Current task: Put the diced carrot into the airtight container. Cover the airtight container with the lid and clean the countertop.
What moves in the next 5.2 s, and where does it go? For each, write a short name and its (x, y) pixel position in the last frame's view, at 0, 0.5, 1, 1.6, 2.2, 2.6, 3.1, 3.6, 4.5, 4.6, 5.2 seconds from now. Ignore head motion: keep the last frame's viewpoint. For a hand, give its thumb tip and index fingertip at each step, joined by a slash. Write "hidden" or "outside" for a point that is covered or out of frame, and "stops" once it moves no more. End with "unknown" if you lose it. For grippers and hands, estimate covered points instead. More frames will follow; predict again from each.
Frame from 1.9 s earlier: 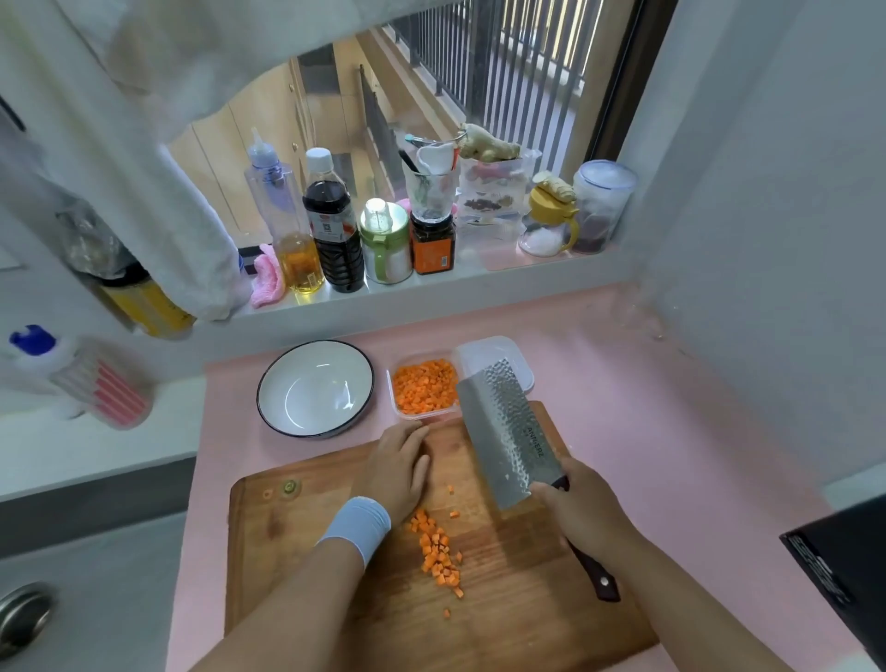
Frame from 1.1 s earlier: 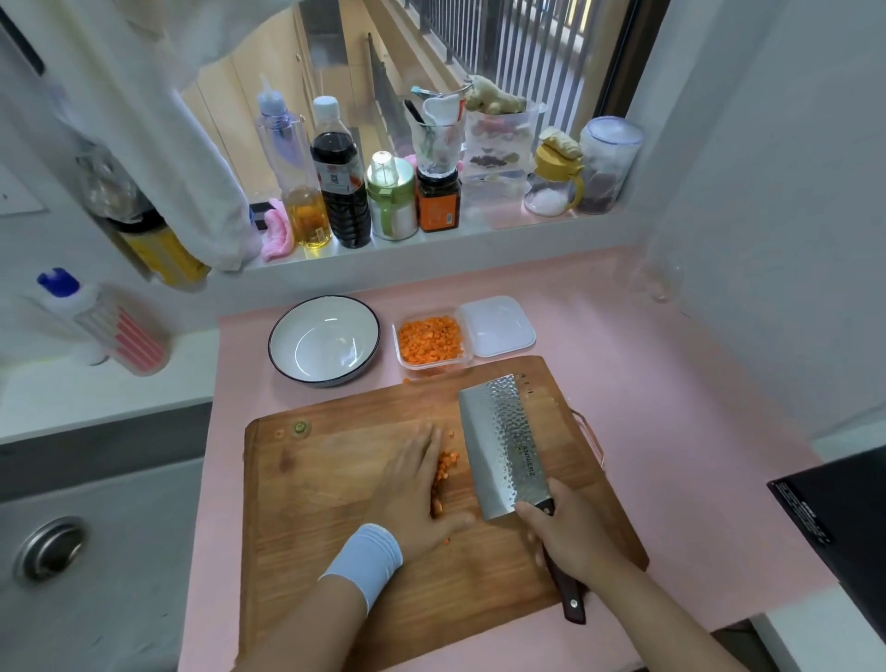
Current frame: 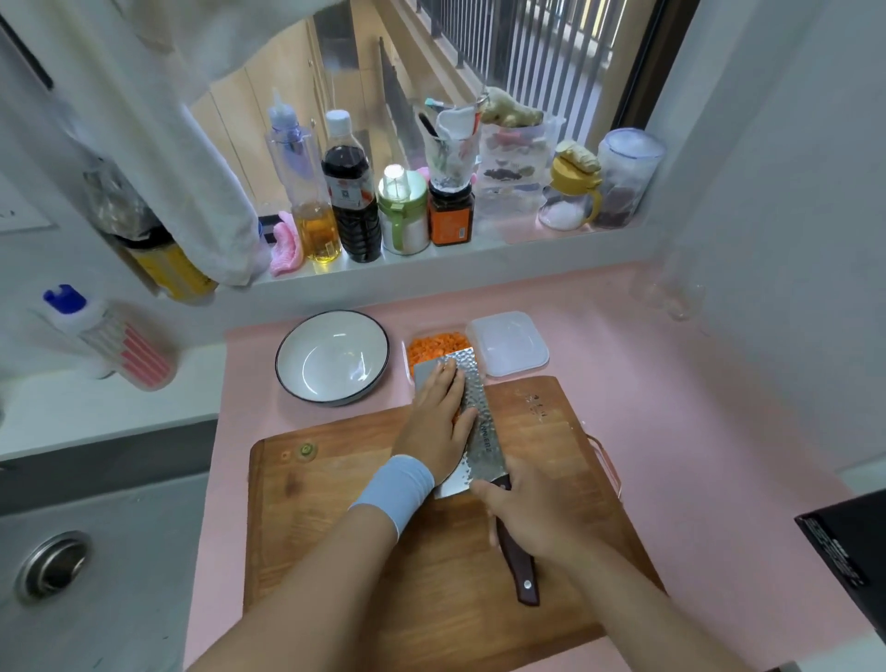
cleaver with dark handle: (480, 454) (500, 369) (498, 369) (469, 417) (465, 475) (458, 483) stops
translucent white plastic lid: (508, 344) (508, 344) (508, 344) (508, 344) (508, 344) (508, 344) (504, 331) (480, 264) (431, 336) (431, 339) (443, 341)
clear square food container: (436, 352) (436, 352) (436, 352) (436, 352) (436, 352) (451, 353) (441, 334) stops
left hand: (471, 403)/(458, 364) (465, 339)/(469, 323) (469, 354)/(474, 323) (370, 333)/(379, 333) (411, 423)/(420, 413) (448, 383)/(443, 326) (438, 374)/(427, 300) (415, 287)/(408, 277) (400, 337)/(400, 333) (400, 337)/(405, 327) (433, 334)/(423, 316)
right hand: (475, 480)/(480, 483) (497, 383)/(506, 393) (496, 387)/(510, 396) (501, 439)/(494, 443) (514, 495)/(473, 464) (508, 374)/(491, 373) (482, 365)/(490, 328) (509, 276)/(504, 247) (453, 373)/(429, 305) (456, 377)/(430, 309) (453, 334)/(448, 303)

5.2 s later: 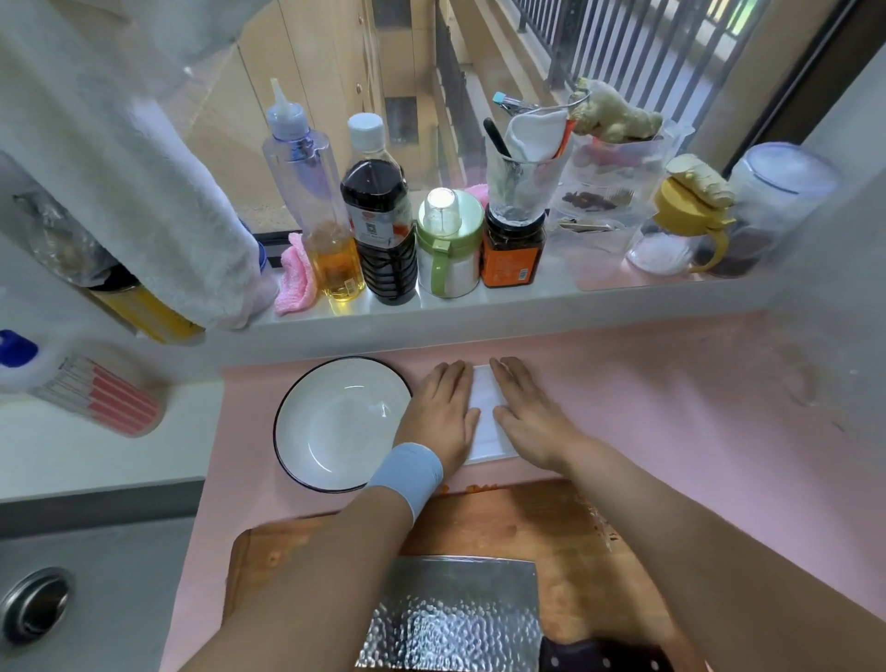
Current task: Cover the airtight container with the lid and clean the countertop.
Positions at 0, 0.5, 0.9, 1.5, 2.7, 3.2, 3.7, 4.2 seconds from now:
translucent white plastic lid: (486, 413) (483, 410) (483, 414) (480, 418) (484, 415) (481, 409) (482, 376) (486, 379)
clear square food container: (486, 427) (486, 427) (486, 427) (486, 427) (486, 427) (481, 422) (483, 391) (486, 395)
left hand: (474, 408)/(462, 373) (474, 407)/(466, 367) (476, 408)/(461, 356) (475, 405)/(467, 362) (473, 435)/(458, 398) (488, 452)/(468, 382) (470, 424)/(483, 406) (442, 483)/(451, 462)
right hand: (499, 404)/(495, 358) (492, 404)/(496, 358) (486, 400)/(501, 358) (485, 388)/(480, 350) (496, 428)/(503, 380) (488, 448)/(493, 383) (503, 412)/(503, 404) (489, 471)/(498, 475)

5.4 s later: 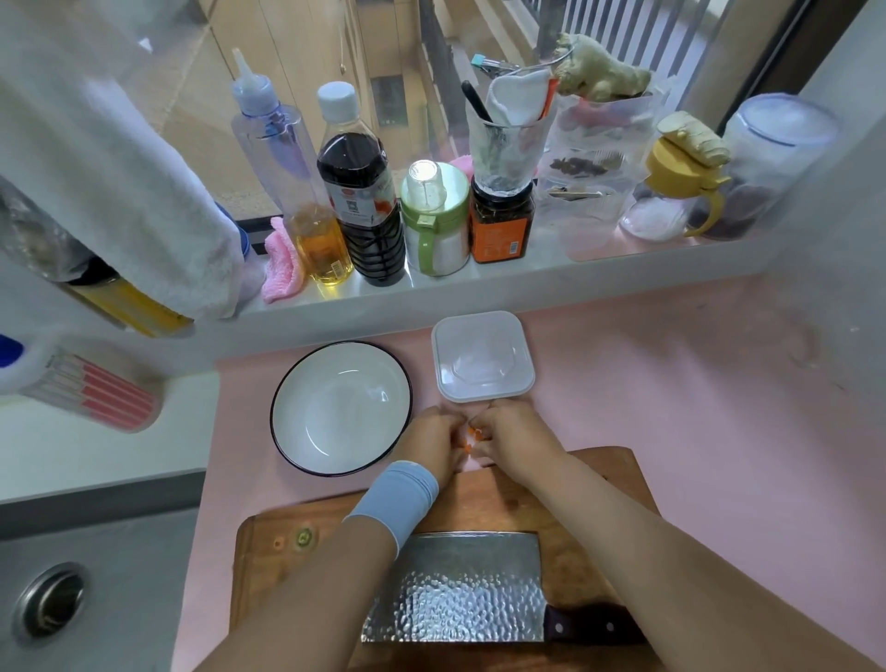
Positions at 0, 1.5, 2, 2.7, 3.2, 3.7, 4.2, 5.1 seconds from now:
cleaver with dark handle: (498, 597) (498, 597) (498, 597) (498, 597) (494, 584) (517, 595) (583, 591) (526, 643)
small carrot scraps: (471, 442) (476, 451) (453, 444) (441, 461) hidden hidden hidden (490, 548)
round green carrot top: (303, 538) (303, 538) (303, 538) (303, 538) (303, 538) (303, 538) (303, 538) (435, 613)
left hand: (455, 449)/(460, 444) (466, 455)/(472, 450) (456, 424)/(471, 440) (432, 451)/(446, 461) (379, 546)/(399, 563) (317, 606)/(341, 598) (443, 627)/(446, 583) (444, 632)/(406, 545)
right hand: (479, 452)/(477, 443) (495, 453)/(492, 454) (469, 446)/(458, 431) (466, 432)/(469, 445) (538, 649)/(522, 598) outside/(527, 642) outside/(599, 646) outside

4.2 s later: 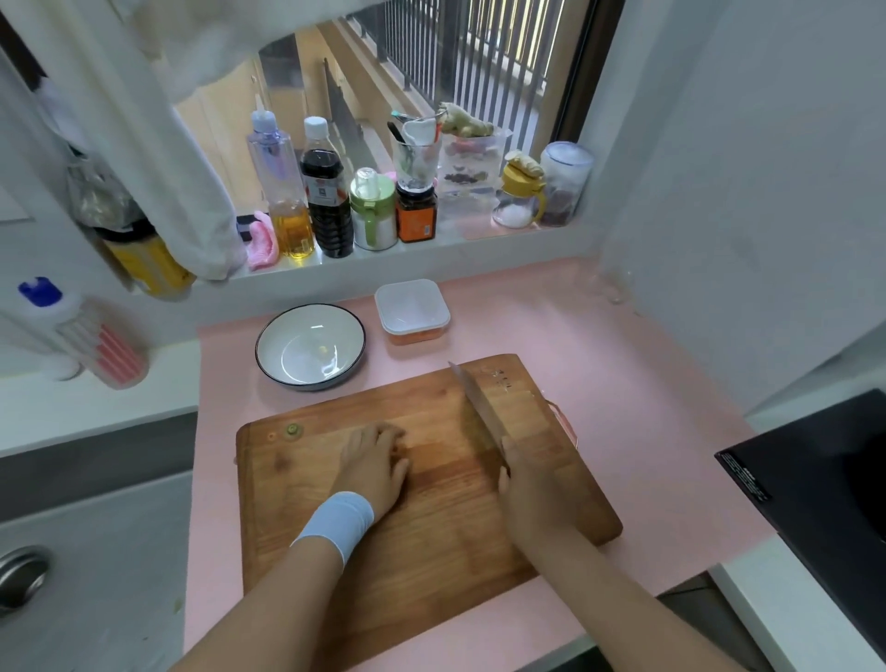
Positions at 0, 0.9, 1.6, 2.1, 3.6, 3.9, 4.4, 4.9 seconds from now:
cleaver with dark handle: (491, 424) (456, 453) (550, 478) (459, 493) outside outside outside outside
small carrot scraps: hidden (432, 457) (432, 457) (408, 470) hidden hidden hidden hidden
round green carrot top: (292, 431) (397, 450) (434, 467) (420, 467) hidden hidden hidden hidden
left hand: (403, 456)/(403, 434) (404, 455)/(372, 411) (420, 462)/(406, 432) (394, 488)/(356, 452) outside outside outside outside
right hand: (506, 458)/(499, 433) (466, 479)/(454, 474) (556, 491)/(559, 507) (463, 512)/(473, 521) outside outside outside outside

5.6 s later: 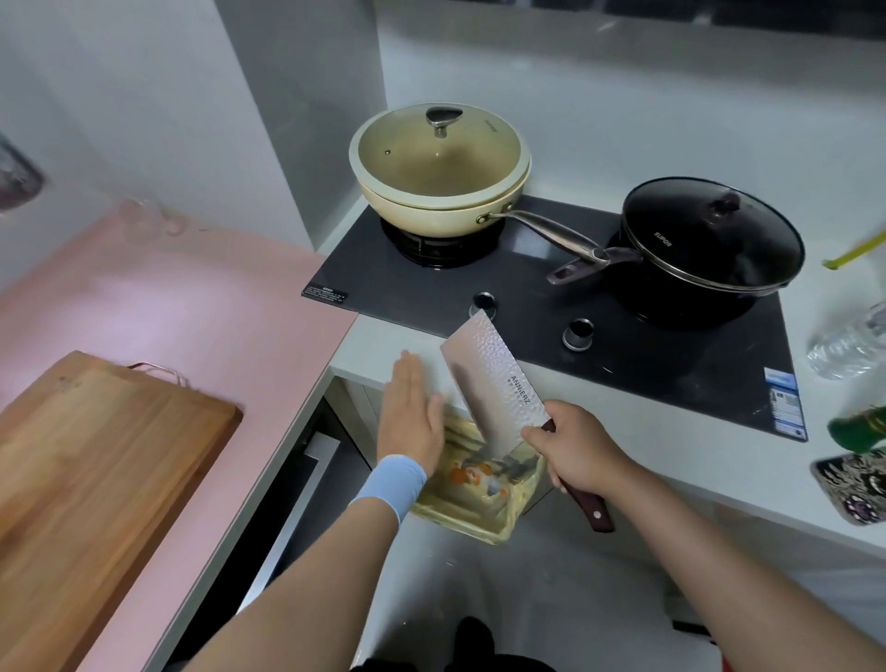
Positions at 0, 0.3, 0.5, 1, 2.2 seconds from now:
cleaver with dark handle: (514, 403) (510, 399) (509, 393) (441, 374) outside
left hand: (431, 393)/(412, 355) (448, 395)/(421, 362) (420, 371)/(408, 337) (408, 407)/(424, 375) outside
right hand: (530, 430)/(540, 439) (528, 428)/(538, 434) (529, 423)/(545, 431) (482, 404)/(458, 381) (10, 494)/outside

